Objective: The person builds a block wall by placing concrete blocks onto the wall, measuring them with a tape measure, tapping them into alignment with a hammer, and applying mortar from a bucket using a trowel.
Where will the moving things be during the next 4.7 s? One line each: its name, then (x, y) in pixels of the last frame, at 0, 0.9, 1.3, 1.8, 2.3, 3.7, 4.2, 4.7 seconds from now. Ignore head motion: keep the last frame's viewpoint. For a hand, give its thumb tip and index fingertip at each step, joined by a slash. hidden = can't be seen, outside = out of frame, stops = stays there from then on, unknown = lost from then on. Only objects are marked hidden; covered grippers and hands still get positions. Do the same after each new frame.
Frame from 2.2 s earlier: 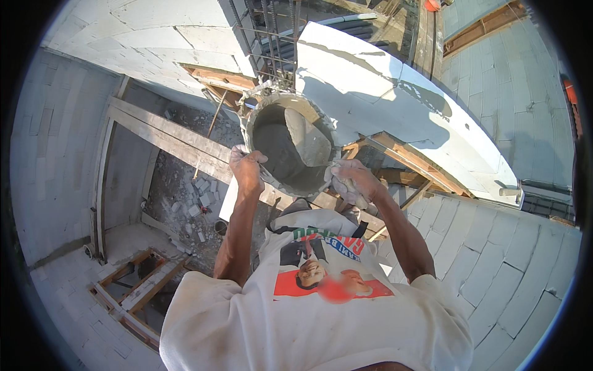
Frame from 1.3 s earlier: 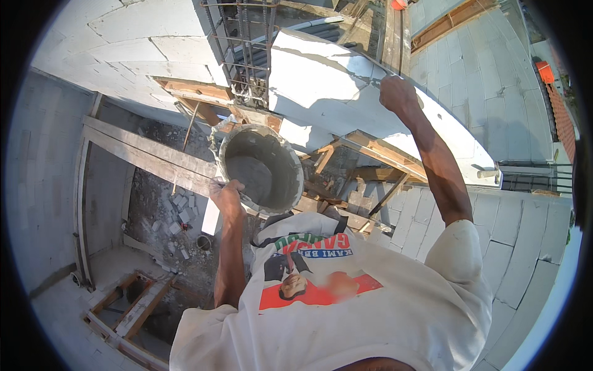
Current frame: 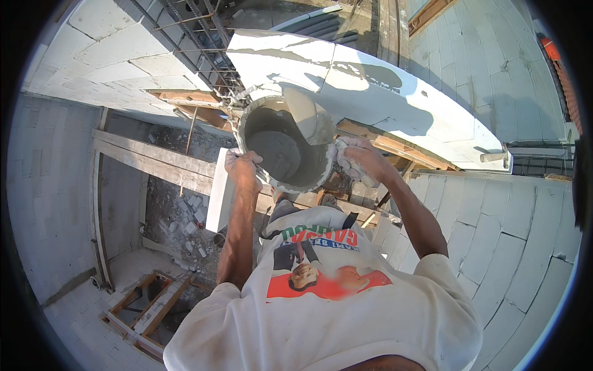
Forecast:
mortar bucket: (285, 144) (295, 155) (342, 164) (371, 172) (357, 172) (333, 185) (376, 220) (363, 216)
metal trowel: (313, 121) (451, 104) (369, 152) (352, 197) (395, 154) (333, 210) (352, 239) (351, 235)
left hand: (257, 156)/(245, 153) (265, 165)/(253, 161) (306, 162)/(296, 157) (340, 163)/(330, 157) (319, 176)/(310, 172) (305, 186)/(303, 181) (351, 223)/(350, 214) (343, 218)/(344, 212)
right hand: (343, 153)/(336, 156) (448, 123)/(450, 122) (393, 177)/(394, 165) (378, 213)/(377, 208) (406, 189)/(401, 190) (335, 226)/(334, 230) (358, 245)/(359, 246) (355, 238)/(357, 240)

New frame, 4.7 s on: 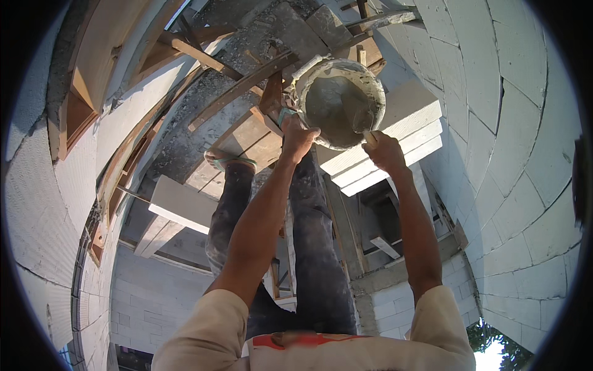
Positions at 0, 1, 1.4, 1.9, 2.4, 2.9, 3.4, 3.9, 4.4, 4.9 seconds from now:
mortar bucket: (339, 103) (317, 111) stops
metal trowel: (359, 115) hidden hidden hidden hidden (315, 197) stops
white concrete block: (183, 204) (183, 204) (193, 214) (199, 208) (208, 236) outside hidden hidden hidden hidden
left hand: (315, 128)/(308, 115) (239, 216)/(229, 220) (219, 220)/(206, 233) (223, 225)/(210, 227) (218, 253)/(193, 243) unknown
right hand: (363, 144)/(370, 139) (236, 182)/(233, 166) (173, 201)/(169, 213) (179, 197)/(175, 205) (213, 235)/(172, 221) unknown

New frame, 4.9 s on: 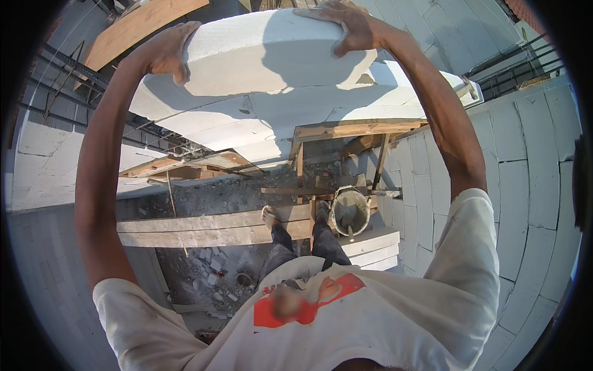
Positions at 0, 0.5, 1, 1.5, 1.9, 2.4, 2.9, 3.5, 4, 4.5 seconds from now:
white concrete block: (259, 54) (239, 58) stops
claw hammer with wooden handle: (466, 90) (466, 90) (455, 92) (449, 133) (377, 140) (359, 115) (392, 66) (353, 6) (320, 30) (213, 1)
left hand: (171, 86)/(193, 27) (224, 212)/(204, 191) (276, 289)/(266, 283) (229, 132)/(195, 105) (266, 54)/(258, 7) (268, 56)/(258, 10) (270, 59)/(253, 11) (276, 59)/(254, 9) (168, 121)/(141, 125) (171, 119)/(152, 121)
right hand: (328, 54)/(312, 19) (447, 88)/(454, 93) (443, 81)/(440, 84) (429, 127)/(428, 132) (374, 155)/(382, 150) (363, 129)/(372, 115) (390, 87)/(384, 71) (358, 28)/(352, 6) (351, 36)/(345, 9) (259, 1)/outside

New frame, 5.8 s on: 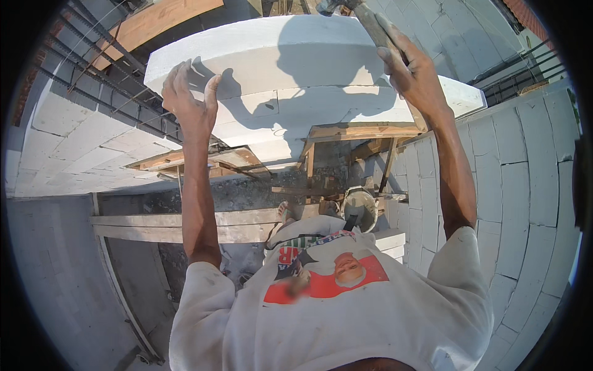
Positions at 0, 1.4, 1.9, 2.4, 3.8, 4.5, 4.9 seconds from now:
mortar bucket: (359, 209) (359, 209) (359, 209) (359, 209) (364, 211) (378, 203) (372, 187)
claw hammer with wooden handle: (380, 37) (388, 27) (415, 88) (395, 239) (376, 256) stops
left hand: (222, 78)/(195, 60) (278, 48)/(265, 29) (289, 57)/(278, 33) (305, 234)/(296, 222) (335, 219)/(327, 214) (355, 212)/(350, 208) (352, 188)/(345, 182)
right hand: (384, 53)/(383, 28) (413, 41)/(405, 34) (416, 117)/(425, 97) (390, 241)/(389, 246) (353, 231)/(356, 230) (366, 236)/(369, 230) (353, 231)/(355, 226)

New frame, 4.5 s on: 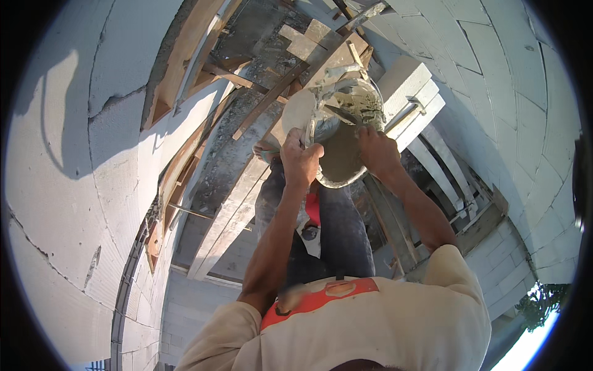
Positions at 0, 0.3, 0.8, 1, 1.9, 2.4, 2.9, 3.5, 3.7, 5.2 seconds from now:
mortar bucket: (335, 132) (247, 267) (187, 341) (186, 342) (249, 356) outside outside (192, 333) (234, 295) outside
metal trowel: (345, 117) (315, 162) (234, 259) (224, 257) hidden hidden (286, 161) (239, 143) hidden (298, 152)
left hand: (317, 147)/(304, 147) (247, 204)/(230, 205) (172, 265)/(166, 271) (171, 274)/(166, 280) (239, 268)/(230, 271) (225, 282)/(216, 288) (180, 276)/(173, 298) (208, 259)/(193, 261) (230, 258)/(219, 263) (182, 266)/(178, 288)
right hand: (367, 147)/(366, 134) (331, 200)/(330, 190) (270, 282)/(274, 263) (293, 289)/(300, 270) unknown

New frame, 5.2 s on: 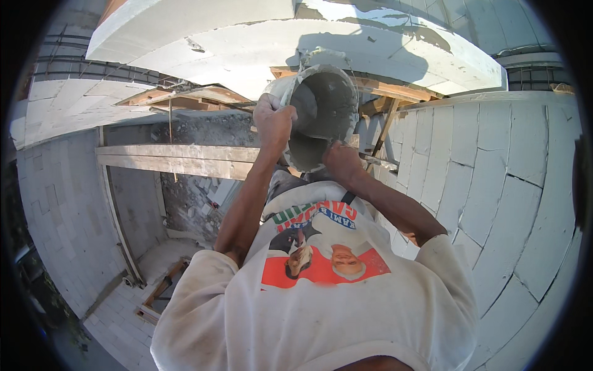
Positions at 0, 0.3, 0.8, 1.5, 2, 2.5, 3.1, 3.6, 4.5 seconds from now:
mortar bucket: (317, 116) (320, 117) (302, 129) (298, 135) (322, 125) (331, 114) (283, 132) (275, 136) (297, 139)
metal trowel: (320, 144) (313, 150) (418, 77) (464, 72) (338, 124) (318, 144) (331, 24) outside (315, 138)
left hand: (291, 111)/(280, 110) (291, 110)/(280, 110) (269, 136)/(261, 134) (264, 146)/(259, 144) (292, 120)/(284, 117) (299, 110)/(286, 108) (254, 144)/(252, 143) (249, 160)/(246, 152) (268, 139)/(267, 136)
right hand: (337, 160)/(337, 153) (335, 169)/(338, 166) (428, 116)/(419, 114) (455, 105)/(461, 100) (359, 158)/(360, 148) (338, 167)/(343, 163) (324, 65)/(319, 65) (273, 22)/(286, 19) (293, 168)/(300, 164)

